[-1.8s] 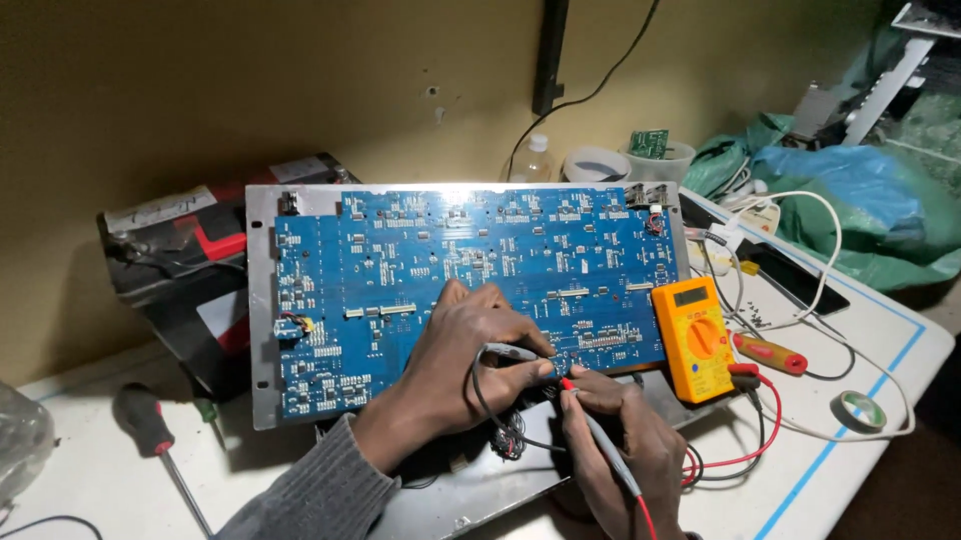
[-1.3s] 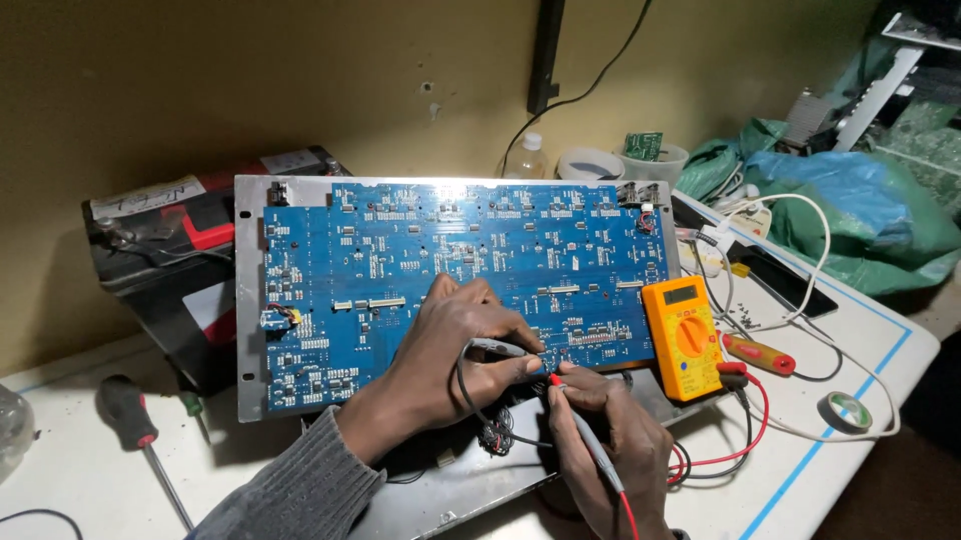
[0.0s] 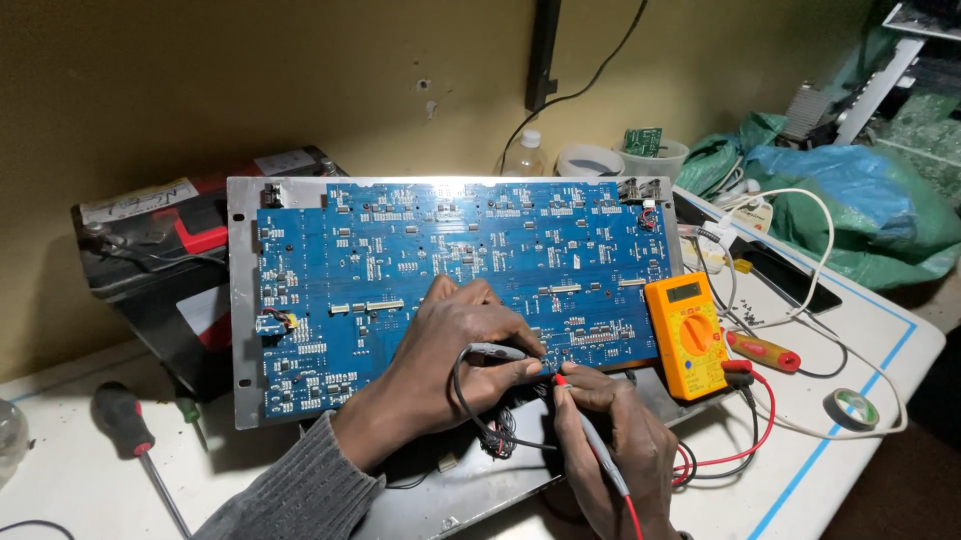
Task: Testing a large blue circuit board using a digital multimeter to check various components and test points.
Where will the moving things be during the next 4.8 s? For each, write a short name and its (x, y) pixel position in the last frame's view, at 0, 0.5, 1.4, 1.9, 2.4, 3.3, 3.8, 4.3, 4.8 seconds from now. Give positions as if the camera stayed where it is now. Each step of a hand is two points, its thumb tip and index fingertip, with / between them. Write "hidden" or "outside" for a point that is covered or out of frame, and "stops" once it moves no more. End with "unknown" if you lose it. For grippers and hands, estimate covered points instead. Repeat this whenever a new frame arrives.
grey test probe with red tip and red lead: (595, 438) (594, 433) (593, 436) (592, 436) (613, 427) (607, 427) (607, 426) (606, 428) (614, 423)
right hand: (561, 397)/(572, 392) (560, 393)/(570, 393) (559, 394)/(570, 392) (558, 394)/(565, 392) (574, 382)/(583, 380) stops

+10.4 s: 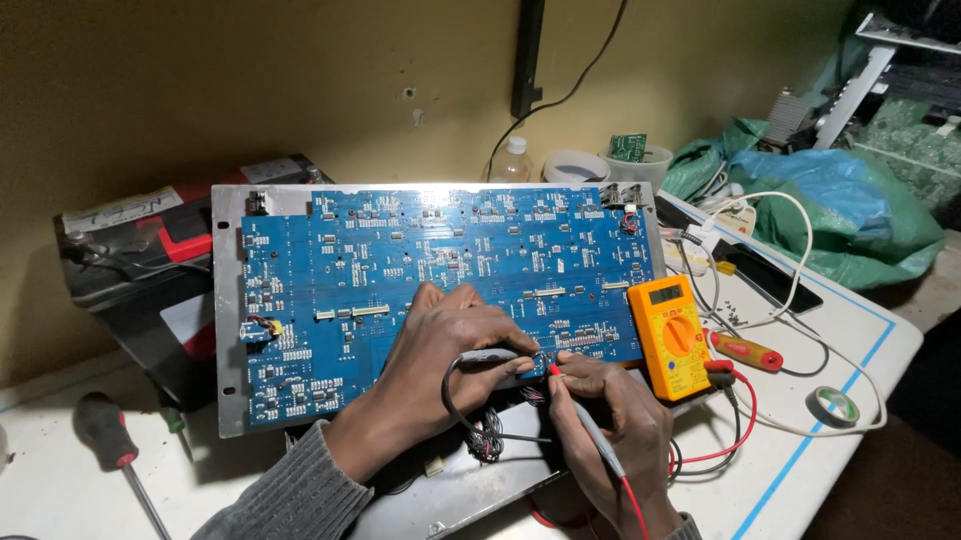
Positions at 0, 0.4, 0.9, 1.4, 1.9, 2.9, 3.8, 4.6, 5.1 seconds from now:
grey test probe with red tip and red lead: (592, 426) (593, 428) (582, 395) (569, 418) (587, 394) (605, 391) (601, 415) stops
grey test probe with black lead: (491, 354) (479, 346) (465, 334) (452, 336) (471, 319) (493, 323) (484, 343) stops
left hand: (537, 367)/(537, 352) (524, 349)/(528, 342) (507, 333)/(506, 334) (495, 335)/(496, 330) (504, 322)/(503, 320) (530, 328)/(537, 310) (528, 355)/(530, 346) (529, 363)/(533, 352) (529, 363)/(533, 352)
right hand: (555, 381)/(562, 383) (558, 382)/(566, 381) (543, 356)/(554, 353) (525, 384)/(535, 365) (543, 362)/(549, 343) (566, 360)/(577, 338) (555, 376)/(570, 373) stops

